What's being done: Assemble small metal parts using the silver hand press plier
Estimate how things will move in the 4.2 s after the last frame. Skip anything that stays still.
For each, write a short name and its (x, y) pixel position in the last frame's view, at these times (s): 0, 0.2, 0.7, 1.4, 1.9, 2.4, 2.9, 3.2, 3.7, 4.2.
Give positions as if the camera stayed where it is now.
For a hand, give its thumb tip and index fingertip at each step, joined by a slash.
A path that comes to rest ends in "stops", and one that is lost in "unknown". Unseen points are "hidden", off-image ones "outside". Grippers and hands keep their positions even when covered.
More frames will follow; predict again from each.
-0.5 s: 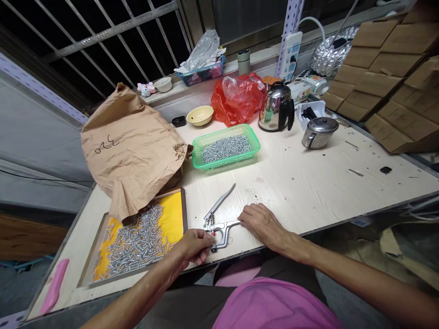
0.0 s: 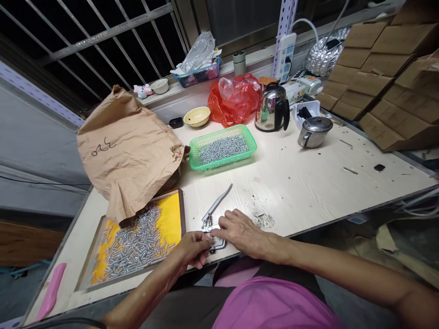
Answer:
silver hand press plier: (219, 227) (219, 227) (220, 229) (221, 226) (220, 226) (229, 220) (227, 223) (227, 222) (217, 233) (209, 231)
left hand: (220, 239)/(209, 245) (220, 240)/(211, 246) (219, 240)/(210, 248) (220, 240)/(212, 247) (214, 240)/(210, 250) (230, 228)/(230, 206) (239, 223)/(236, 223) (237, 224)/(237, 213) (251, 242)/(258, 233) (221, 280)/(229, 268)
right hand: (226, 234)/(217, 236) (224, 238)/(214, 241) (223, 233)/(220, 227) (237, 228)/(221, 199) (237, 225)/(225, 209) (247, 230)/(236, 204) (247, 223)/(246, 223) (244, 224)/(238, 210) (231, 198)/(231, 197) (207, 251)/(211, 254)

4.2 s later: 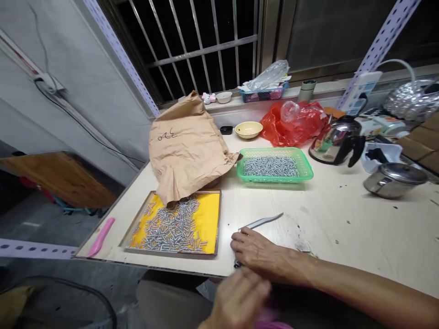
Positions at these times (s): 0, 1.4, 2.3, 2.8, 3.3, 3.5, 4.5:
silver hand press plier: (250, 239) (255, 245) (257, 244) (257, 246) (259, 248) (258, 245) (269, 242)
small metal pin: hidden (241, 244) (243, 250) (245, 255) (245, 257) (246, 256) hidden
left hand: (262, 297)/(275, 289) (245, 244)/(241, 249) (255, 248)/(237, 257) (257, 257)/(242, 263) (258, 256)/(243, 264) (258, 257)/(243, 264) (267, 249)/(273, 226)
right hand: (242, 259)/(246, 264) (279, 259)/(275, 258) (279, 255)/(277, 258) (279, 254)/(278, 260) (272, 261)/(266, 218) (271, 258)/(266, 218) (285, 257)/(280, 230)

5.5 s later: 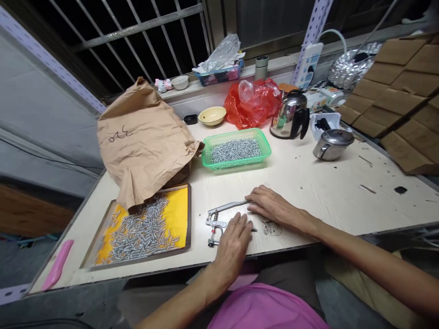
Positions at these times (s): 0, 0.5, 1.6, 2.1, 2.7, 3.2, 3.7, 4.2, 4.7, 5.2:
silver hand press plier: (226, 221) (222, 224) (220, 226) (230, 220) (230, 221) (230, 221) (231, 222) (233, 221) (232, 219) (238, 217)
left hand: (247, 237)/(253, 223) (256, 261)/(261, 244) unknown
right hand: (248, 208)/(248, 205) (215, 231)/(217, 231) (233, 231)/(236, 227) (248, 221)/(250, 222) (249, 220)/(250, 222) (252, 221)/(250, 224) (252, 221)/(250, 224) (248, 226)/(235, 197) (247, 221)/(244, 206) (250, 226)/(245, 206)

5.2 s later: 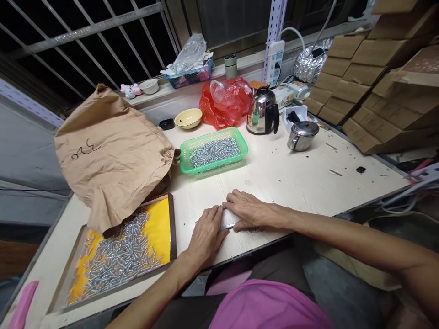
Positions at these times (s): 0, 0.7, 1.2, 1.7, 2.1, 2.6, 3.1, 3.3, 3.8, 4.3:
silver hand press plier: (222, 222) (219, 218) (214, 229) (210, 234) (206, 238) (205, 239) (210, 233) (211, 231) (216, 227) (218, 226)
small metal pin: hidden hidden hidden hidden hidden hidden hidden hidden (196, 237) (208, 240)
left hand: (225, 229)/(226, 209) (229, 215)/(227, 218) (244, 244)/(246, 228) (242, 277)/(250, 265) (134, 272)/(141, 264) (147, 252)/(150, 257) unknown
right hand: (236, 228)/(229, 209) (231, 212)/(237, 215) (231, 202)/(233, 201) (203, 246)/(206, 247) (196, 243)/(199, 245) (207, 189)/(205, 189) (231, 232)/(231, 232) (233, 234)/(233, 236) (236, 224)/(237, 228) (238, 224)/(238, 227)

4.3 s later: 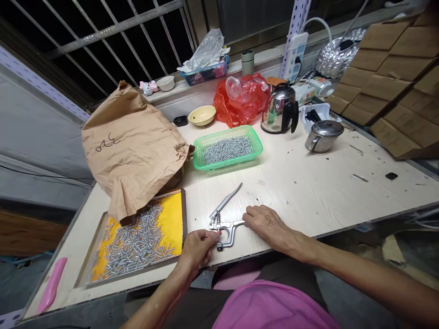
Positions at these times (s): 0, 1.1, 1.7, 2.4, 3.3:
small metal pin: (219, 236) (223, 244) (224, 239) hidden (216, 244)
left hand: (223, 232)/(216, 242) (229, 241)/(221, 252) (225, 233)/(223, 231) (246, 224)/(247, 211) (256, 237)/(259, 224)
right hand: (250, 222)/(249, 226) (247, 232)/(231, 201) (246, 224)/(244, 211) (252, 224)/(251, 212) (247, 200)/(248, 199)

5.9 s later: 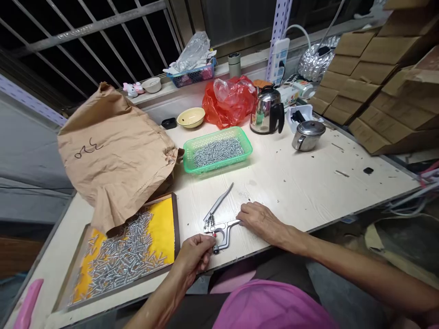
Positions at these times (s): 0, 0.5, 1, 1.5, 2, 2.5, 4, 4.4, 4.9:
silver hand press plier: (224, 225) (224, 225) (224, 227) (225, 228) (223, 225) (227, 219) (217, 227) (214, 229) (207, 239)
small metal pin: (214, 238) (215, 240) (216, 244) (217, 245) (216, 246) hidden (206, 241) hidden hidden
left hand: (218, 237)/(213, 244) (222, 238)/(214, 245) (223, 242)/(216, 249) (223, 242)/(216, 250) (222, 243)/(216, 253) (231, 229)/(231, 213) (246, 244)/(247, 227) (200, 273)/(207, 262) (158, 264)/(161, 268)
right hand: (240, 221)/(242, 224) (241, 220)/(244, 224) (243, 222)/(243, 225) (242, 230)/(223, 197) (239, 227)/(234, 207) (239, 223)/(236, 210) (230, 195)/(229, 195) (203, 242)/(208, 242) (188, 205)/(188, 205)

